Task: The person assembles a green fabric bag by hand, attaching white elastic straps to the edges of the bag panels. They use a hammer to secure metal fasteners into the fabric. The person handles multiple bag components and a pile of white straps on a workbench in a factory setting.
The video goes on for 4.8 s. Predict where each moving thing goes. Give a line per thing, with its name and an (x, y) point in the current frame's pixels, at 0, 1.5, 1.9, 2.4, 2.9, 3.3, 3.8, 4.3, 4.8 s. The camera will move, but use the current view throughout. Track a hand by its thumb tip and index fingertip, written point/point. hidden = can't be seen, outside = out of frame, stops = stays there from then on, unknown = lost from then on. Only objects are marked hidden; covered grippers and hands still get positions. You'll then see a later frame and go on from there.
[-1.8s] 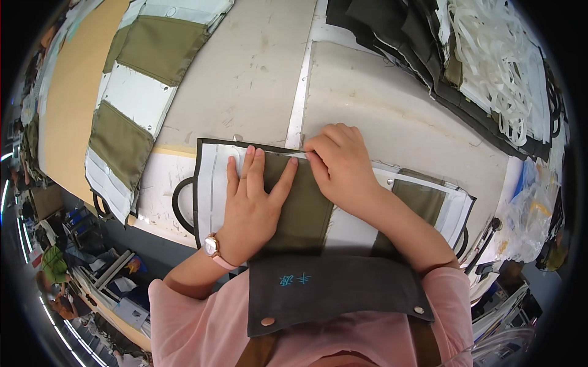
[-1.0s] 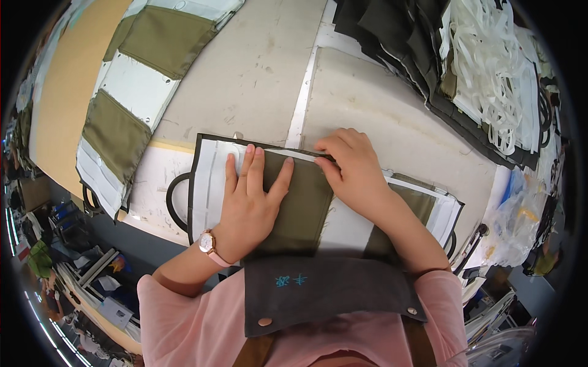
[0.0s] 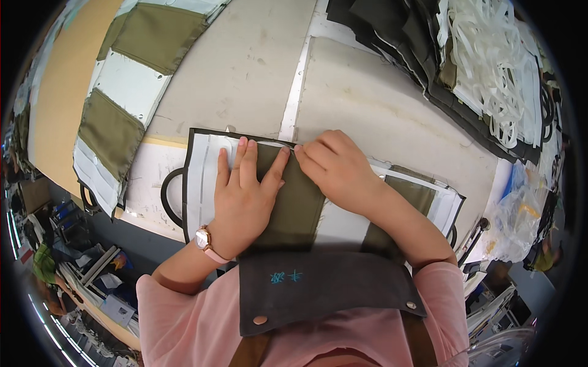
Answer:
left hand: (273, 179)/(284, 149) (282, 181)/(300, 154) (285, 180)/(300, 152) (283, 177)/(295, 149) (291, 182)/(295, 150) (300, 188)/(305, 156) (303, 180)/(307, 150) (295, 170)/(299, 140) (267, 164)/(260, 135)
right hand: (310, 163)/(299, 153) (324, 154)/(323, 150) (327, 176)/(320, 166) (323, 170)/(313, 158) (319, 165)/(315, 154) (338, 169)/(328, 159) (332, 174)/(327, 161) (324, 166)/(315, 150) (319, 156)/(312, 149)

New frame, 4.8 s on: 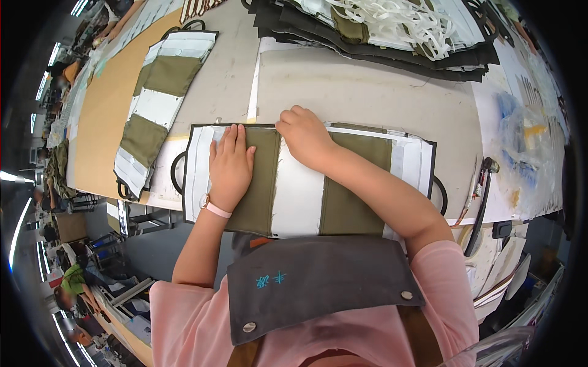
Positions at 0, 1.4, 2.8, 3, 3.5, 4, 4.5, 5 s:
left hand: (251, 147)/(241, 126) (283, 143)/(287, 125) (324, 152)/(322, 132) (328, 156)/(329, 136) (334, 160)/(338, 136) stops
right hand: (289, 135)/(283, 131) (315, 142)/(310, 142) (339, 140)/(333, 137) (352, 132)/(347, 123) (358, 142)/(355, 136) (358, 138)/(357, 133) (363, 134)/(362, 129) (353, 133)/(351, 131)

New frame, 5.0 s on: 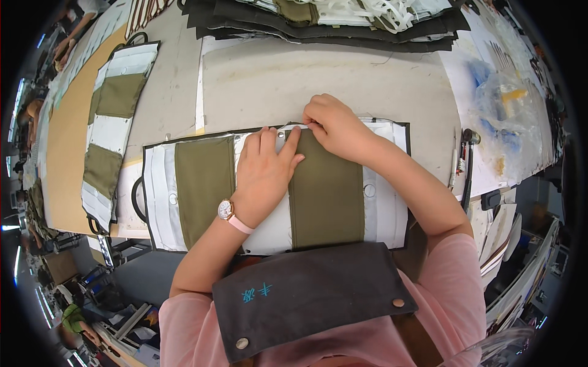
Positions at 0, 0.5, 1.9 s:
left hand: (297, 155)/(297, 128) (287, 151)/(284, 125) (317, 160)/(322, 132)
right hand: (314, 124)/(310, 122) (309, 140)/(300, 135) (341, 127)/(337, 124)

